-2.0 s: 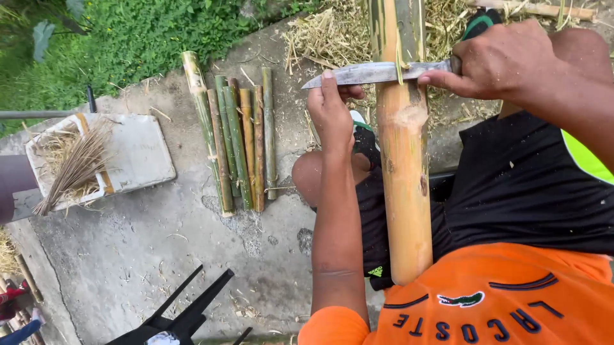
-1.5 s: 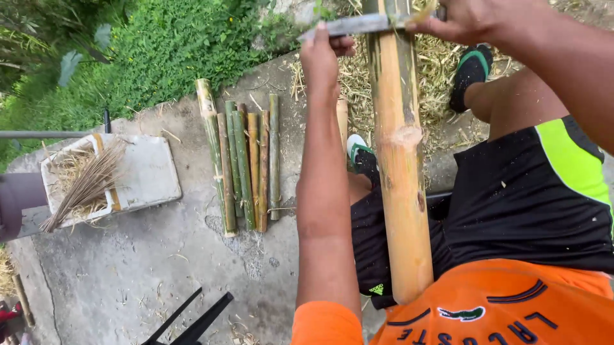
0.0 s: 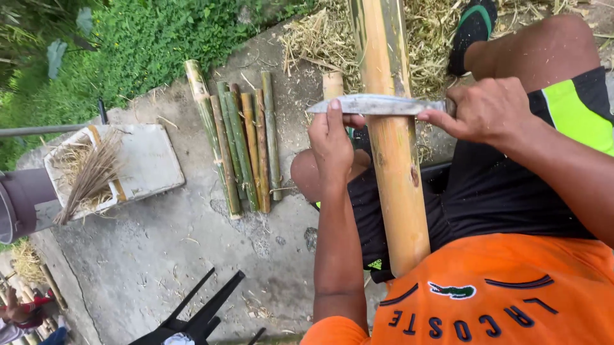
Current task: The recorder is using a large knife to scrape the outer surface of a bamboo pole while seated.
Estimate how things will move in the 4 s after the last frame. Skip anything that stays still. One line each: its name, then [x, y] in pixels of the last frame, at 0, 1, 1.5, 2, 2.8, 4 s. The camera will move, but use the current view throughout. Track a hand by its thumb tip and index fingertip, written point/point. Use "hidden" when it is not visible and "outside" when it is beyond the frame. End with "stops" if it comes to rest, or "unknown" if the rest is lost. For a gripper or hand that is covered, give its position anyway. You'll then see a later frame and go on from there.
large steel knife: [384, 105] [374, 78] [382, 85] [384, 94] [370, 47] [372, 126]
left hand: [330, 100]/[351, 106] [325, 84]/[347, 93] [329, 77]/[349, 85] [333, 83]/[353, 89] [320, 55]/[342, 67] [414, 175]/[387, 137]
right hand: [422, 119]/[462, 113] [417, 99]/[456, 96] [425, 96]/[460, 91] [428, 103]/[464, 95] [418, 75]/[458, 78] [411, 135]/[443, 122]

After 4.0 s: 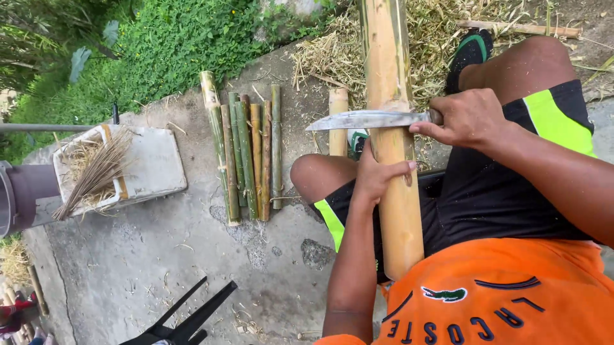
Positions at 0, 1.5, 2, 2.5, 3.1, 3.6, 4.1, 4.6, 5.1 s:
large steel knife: [376, 119] [392, 111] [394, 102] [388, 104] [388, 99] [379, 95] [388, 93] [391, 82] [393, 101]
left hand: [414, 164]/[390, 130] [350, 124]/[356, 126] [343, 108]/[359, 109] [338, 110]/[353, 111] [339, 109]/[353, 107] [330, 103]/[345, 102] [335, 95]/[350, 93] [338, 93]/[354, 94] [341, 100]/[356, 99]
right hand: [413, 128]/[443, 119] [431, 122]/[469, 112] [437, 116]/[482, 106] [432, 121]/[476, 112] [429, 106]/[476, 98] [426, 109]/[474, 102] [428, 99]/[460, 78] [435, 92]/[460, 65] [439, 102]/[472, 87]

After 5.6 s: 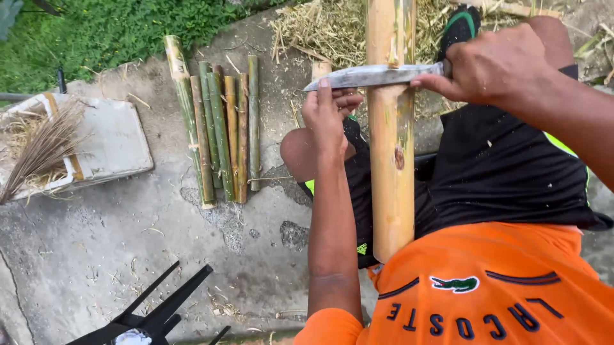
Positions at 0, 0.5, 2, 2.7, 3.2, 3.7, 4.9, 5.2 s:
large steel knife: [379, 75] [378, 73] [391, 29] outside outside outside [390, 161] [390, 163]
left hand: [324, 84]/[341, 86] [319, 73]/[337, 70] [331, 52]/[350, 59] outside outside [275, 8]/[299, 19] [343, 154]/[358, 156] [342, 168]/[356, 169]
right hand: [428, 89]/[473, 77] [424, 80]/[477, 75] [443, 48]/[495, 31] outside unknown

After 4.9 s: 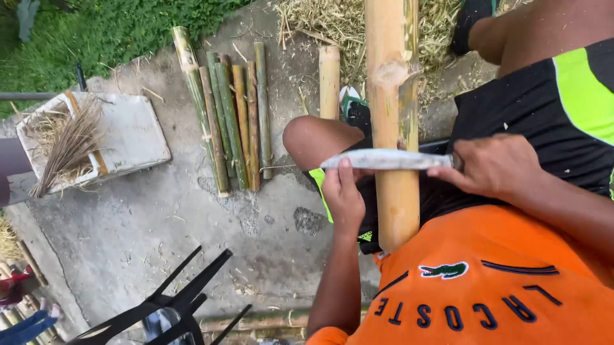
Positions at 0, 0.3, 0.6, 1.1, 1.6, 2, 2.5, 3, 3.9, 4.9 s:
large steel knife: [391, 159] [392, 160] [396, 169] [395, 174] [380, 124] [387, 152] [389, 160] [384, 151] [386, 147] [383, 114]
left hand: [341, 154]/[358, 154] [343, 167]/[358, 166] [345, 171]/[364, 173] [343, 166]/[360, 165] [332, 134]/[351, 134] [343, 152]/[362, 153] [340, 156]/[356, 154] [343, 154]/[359, 153] [340, 141]/[359, 140] [338, 113]/[354, 113]
right hand: [429, 160]/[472, 150] [431, 174]/[478, 164] [434, 185]/[481, 175] [434, 180]/[485, 171] [426, 147]/[476, 139] [429, 165]/[467, 155] [427, 162]/[464, 151] [424, 170]/[460, 160] [425, 155]/[464, 145] [423, 127]/[457, 117]

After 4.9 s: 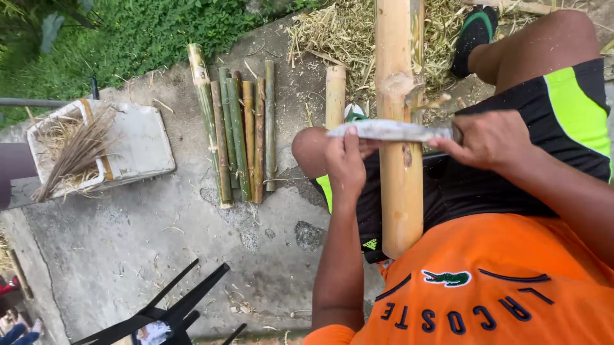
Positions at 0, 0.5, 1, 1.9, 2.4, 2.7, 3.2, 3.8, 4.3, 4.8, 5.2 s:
large steel knife: [393, 131] [400, 148] [403, 142] [399, 140] [396, 132] [398, 130] [387, 100] [397, 47] [392, 135] [391, 141] [395, 151]
left hand: [351, 128]/[366, 130] [359, 139]/[375, 140] [359, 132]/[372, 132] [353, 142]/[371, 145] [346, 127]/[362, 125] [354, 128]/[371, 130] [340, 99]/[358, 103] [345, 50]/[353, 52] [353, 129]/[366, 130] [359, 126]/[369, 130] [359, 135]/[365, 141]
right hand: [431, 146]/[464, 138] [436, 161]/[467, 153] [437, 150]/[469, 146] [440, 157]/[482, 152] [435, 138]/[474, 131] [438, 145]/[469, 138] [428, 119]/[462, 116] [433, 71]/[465, 69] [430, 146]/[450, 146] [422, 152]/[447, 148] [427, 155]/[451, 149]

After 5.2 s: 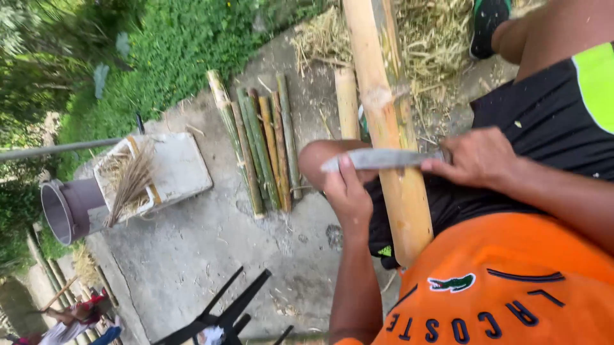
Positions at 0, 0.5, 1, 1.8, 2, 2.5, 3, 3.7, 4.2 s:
large steel knife: [388, 158] [393, 154] [377, 103] [371, 125] [374, 120] [396, 178] [396, 165] [392, 146] [381, 111]
left hand: [343, 152]/[353, 154] [344, 151]/[358, 147] [380, 150]/[353, 133] [416, 173]/[398, 145] [408, 163]/[387, 135] [346, 179]/[362, 176] [350, 171]/[365, 170] [346, 153]/[362, 151] [332, 127]/[347, 125]
right hand: [424, 156]/[452, 143] [426, 155]/[458, 142] [414, 123]/[443, 117] [413, 137]/[446, 122] [418, 134]/[453, 119] [433, 187]/[479, 174] [431, 178]/[485, 169] [430, 154]/[481, 142] [424, 126]/[470, 115]

